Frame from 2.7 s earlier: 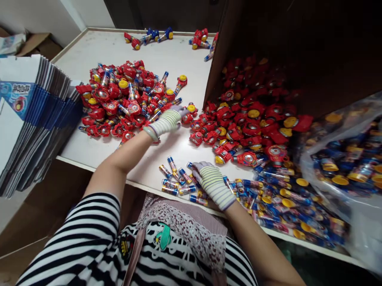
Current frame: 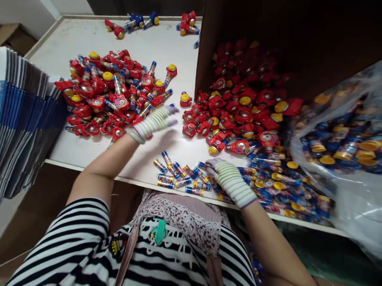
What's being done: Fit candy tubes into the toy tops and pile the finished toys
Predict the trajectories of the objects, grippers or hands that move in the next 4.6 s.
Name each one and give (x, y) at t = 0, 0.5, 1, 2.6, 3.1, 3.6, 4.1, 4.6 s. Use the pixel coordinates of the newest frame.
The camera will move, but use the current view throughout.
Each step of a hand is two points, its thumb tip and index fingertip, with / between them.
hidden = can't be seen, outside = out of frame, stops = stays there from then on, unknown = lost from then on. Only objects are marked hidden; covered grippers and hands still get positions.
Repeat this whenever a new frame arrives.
red toy top: (189, 130) (184, 142) (182, 137) (130, 65) hidden hidden hidden hidden
red toy top: (186, 100) (186, 100) (186, 100) (186, 100) (177, 113) (166, 130) (181, 142) (188, 148)
blue and yellow candy tube: (206, 168) (204, 163) (197, 157) hidden hidden hidden hidden hidden
blue and yellow candy tube: hidden hidden hidden (168, 160) (182, 152) (199, 144) (198, 153) (192, 167)
left hand: (175, 115)/(175, 105) (184, 146)/(183, 136) (186, 129)/(186, 128) (139, 73)/(133, 63) unknown
right hand: (209, 166)/(206, 161) (203, 161)/(203, 156) (196, 158)/(194, 151) (174, 164)/(171, 160) (178, 156)/(178, 149) (198, 147)/(194, 140) (196, 155)/(196, 149) (193, 157)/(188, 165)

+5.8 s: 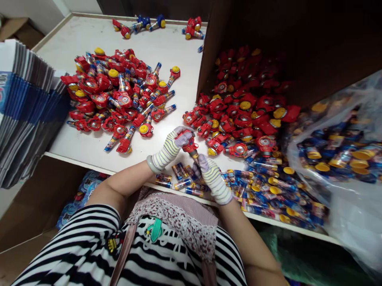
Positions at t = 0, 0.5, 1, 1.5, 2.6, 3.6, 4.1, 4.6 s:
red toy top: (187, 142) (138, 113) (93, 85) stops
red toy top: hidden hidden hidden (198, 146) (180, 146) (185, 152) (165, 123) hidden
blue and yellow candy tube: hidden hidden hidden (213, 171) (199, 154) (197, 166) (189, 130) hidden
right hand: (197, 156)/(193, 163) (204, 154)/(199, 148) (224, 165)/(222, 160) (210, 174)/(211, 170) (198, 158)/(196, 151) (193, 168)/(192, 172) (209, 159)/(204, 149) (242, 178)/(240, 172)

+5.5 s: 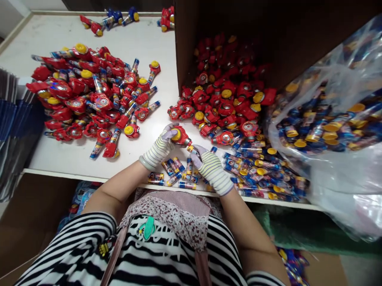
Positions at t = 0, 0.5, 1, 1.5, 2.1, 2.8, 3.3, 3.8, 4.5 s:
red toy top: hidden (182, 142) (167, 142) (80, 66) hidden hidden hidden hidden hidden
red toy top: (174, 113) (174, 113) (174, 113) (174, 113) (176, 125) (175, 145) hidden hidden hidden
red toy top: hidden hidden hidden hidden hidden hidden hidden (190, 111) (177, 128)
blue and yellow candy tube: (195, 153) (193, 158) (177, 157) hidden hidden hidden hidden hidden hidden
blue and yellow candy tube: hidden (194, 142) (194, 142) (176, 125) (196, 135) (190, 155) hidden hidden hidden
blue and yellow candy tube: hidden hidden hidden hidden hidden hidden hidden (199, 159) (190, 145)
right hand: (193, 153)/(192, 145) (192, 151)/(185, 159) (180, 151)/(172, 164) (177, 127)/(174, 123) (193, 137)/(193, 130) (186, 154)/(184, 158) (225, 149)/(223, 142) (200, 163)/(196, 157) (187, 148)/(187, 139)

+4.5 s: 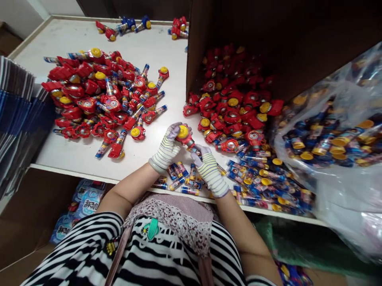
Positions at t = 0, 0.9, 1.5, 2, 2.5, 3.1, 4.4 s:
red toy top: (184, 133) (182, 140) (184, 143) (181, 145) (52, 66) hidden hidden
red toy top: (190, 110) (190, 110) (190, 110) (190, 110) (190, 110) (194, 113) (187, 145)
blue and yellow candy tube: (196, 151) (197, 156) (196, 159) (190, 162) hidden hidden hidden
blue and yellow candy tube: hidden hidden hidden (220, 167) (215, 162) (216, 164) (199, 165)
left hand: (182, 125)/(188, 123) (191, 144)/(187, 136) (193, 150)/(190, 142) (187, 151)/(186, 144) (88, 61)/(76, 63) (193, 120)/(191, 110) (195, 146)/(192, 142)
right hand: (193, 153)/(192, 144) (192, 159)/(191, 151) (190, 160)/(191, 163) (184, 160)/(184, 164) (220, 158)/(219, 152) (215, 166)/(215, 161) (201, 158)/(191, 164)

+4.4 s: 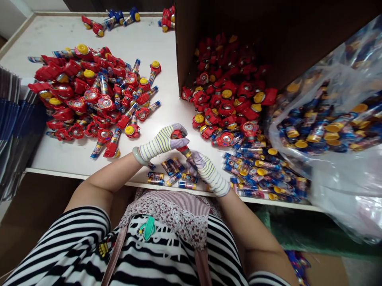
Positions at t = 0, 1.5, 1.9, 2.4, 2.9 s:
red toy top: (178, 140) (68, 53) stops
red toy top: (199, 120) (199, 120) (191, 135) (178, 143) (176, 143)
blue and yellow candy tube: hidden hidden (200, 157) (195, 154) (190, 156)
left hand: (188, 141)/(184, 137) (174, 113)/(175, 101) (191, 142)/(195, 130) (185, 143)/(184, 138) (184, 140)/(185, 138)
right hand: (194, 152)/(185, 158) (190, 165)/(184, 162) (199, 160)/(198, 153) (192, 157)/(194, 152) (182, 157)/(183, 156)

